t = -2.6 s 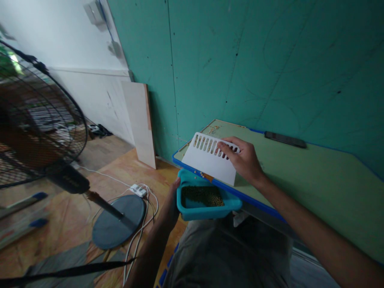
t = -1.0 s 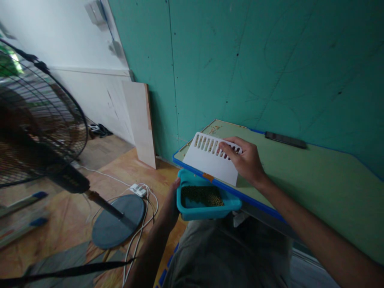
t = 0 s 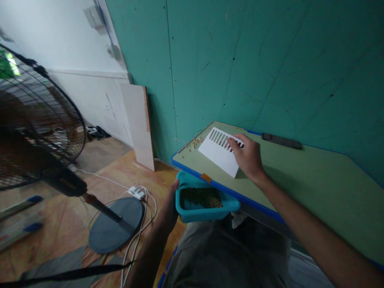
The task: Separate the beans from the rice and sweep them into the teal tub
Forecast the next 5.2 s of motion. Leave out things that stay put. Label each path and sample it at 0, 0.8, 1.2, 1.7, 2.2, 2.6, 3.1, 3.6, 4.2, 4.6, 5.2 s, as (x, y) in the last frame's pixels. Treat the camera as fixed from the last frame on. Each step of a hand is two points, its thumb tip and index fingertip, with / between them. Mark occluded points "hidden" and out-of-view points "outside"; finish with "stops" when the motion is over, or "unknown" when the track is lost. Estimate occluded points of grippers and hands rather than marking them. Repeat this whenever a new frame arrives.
white slotted plastic scraper: (221, 151) (227, 147) (227, 147) (229, 146) (246, 136) (259, 141) (252, 149) (246, 148) (245, 146) (251, 147) (244, 146)
left hand: (179, 180)/(190, 179) (180, 179)/(192, 180) (180, 180)/(191, 180) (180, 178)/(192, 179) (182, 180)/(192, 181) (187, 181)/(196, 185) (184, 181)/(193, 182) stops
right hand: (229, 138)/(228, 140) (235, 136)/(234, 136) (234, 137)/(233, 136) (234, 140)/(235, 138) (255, 127)/(255, 129) (271, 130)/(270, 133) (263, 138)/(262, 142) (256, 136)/(255, 139) (258, 133)/(256, 135) (262, 134)/(261, 137) (257, 133)/(256, 135)

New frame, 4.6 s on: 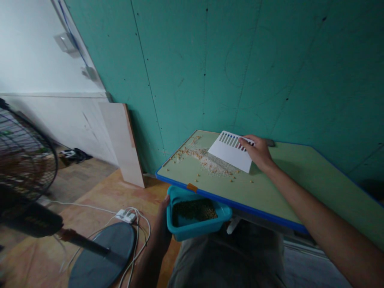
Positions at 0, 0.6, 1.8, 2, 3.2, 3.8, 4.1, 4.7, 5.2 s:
white slotted plastic scraper: (231, 151) (224, 151) (221, 156) (218, 157) (228, 154) (220, 157) (217, 159) (241, 162) (231, 165)
right hand: (238, 139)/(239, 141) (233, 138)/(233, 140) (227, 142)/(228, 145) (225, 143)/(225, 146) (235, 140)/(235, 141) (228, 143)/(228, 145) (224, 145)/(223, 146) (248, 147)/(248, 147) (238, 150)/(239, 151)

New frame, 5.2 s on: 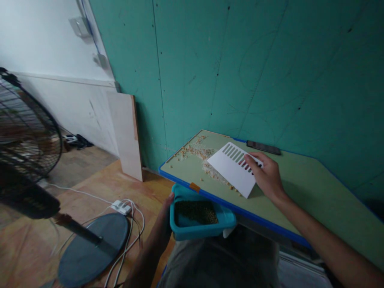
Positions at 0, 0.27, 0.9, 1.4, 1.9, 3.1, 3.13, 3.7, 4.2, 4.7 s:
white slotted plastic scraper: (236, 169) (233, 168) (228, 168) (246, 181) (225, 173) (211, 161) (211, 161) (209, 161) (207, 162) (205, 165)
teal plastic tub: (199, 214) (199, 214) (210, 221) (209, 220) (210, 220) (202, 216) stops
left hand: (175, 193)/(186, 191) (175, 193)/(185, 189) (184, 196)/(195, 191) (184, 195)/(195, 192) (183, 195)/(195, 191) (174, 194)/(188, 198) (174, 194)/(188, 197) (175, 195)/(186, 194) stops
right hand: (245, 155)/(245, 155) (242, 154)/(242, 156) (238, 153)/(237, 154) (258, 167)/(257, 167) (235, 157)/(234, 157) (219, 146)/(218, 147) (218, 146)/(217, 147) (216, 147)/(215, 147) (214, 148)/(213, 147) (213, 150)/(211, 150)

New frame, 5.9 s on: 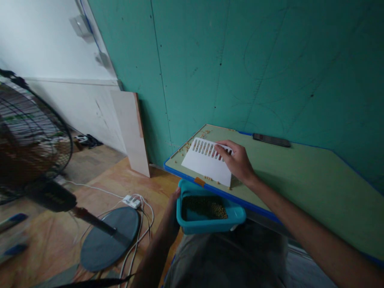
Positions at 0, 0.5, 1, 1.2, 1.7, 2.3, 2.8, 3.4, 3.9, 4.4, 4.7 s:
white slotted plastic scraper: (208, 161) (204, 165) (223, 146) (229, 148) (229, 148) (220, 154) (218, 155) (214, 156) (211, 158) (208, 160) (207, 159)
teal plastic tub: (208, 210) (210, 211) (208, 210) (207, 210) (208, 210) (199, 205) (195, 203) (193, 201) (193, 201) (194, 201) (190, 199)
left hand: (180, 189)/(191, 185) (183, 188)/(193, 183) (181, 189)/(193, 187) (180, 189)/(192, 186) (180, 189)/(191, 186) (175, 185)/(187, 186) (169, 184)/(181, 185) (166, 184)/(178, 182) (167, 184)/(179, 181) (167, 184)/(178, 182) (164, 183)/(176, 180)
right hand: (215, 146)/(214, 146) (212, 150)/(210, 149) (235, 133)/(234, 134) (240, 134)/(238, 136) (238, 135)/(237, 136) (228, 138)/(227, 140) (226, 139)/(225, 139) (222, 140)/(221, 141) (218, 142)/(218, 143) (215, 145)/(215, 144) (214, 144)/(215, 145)

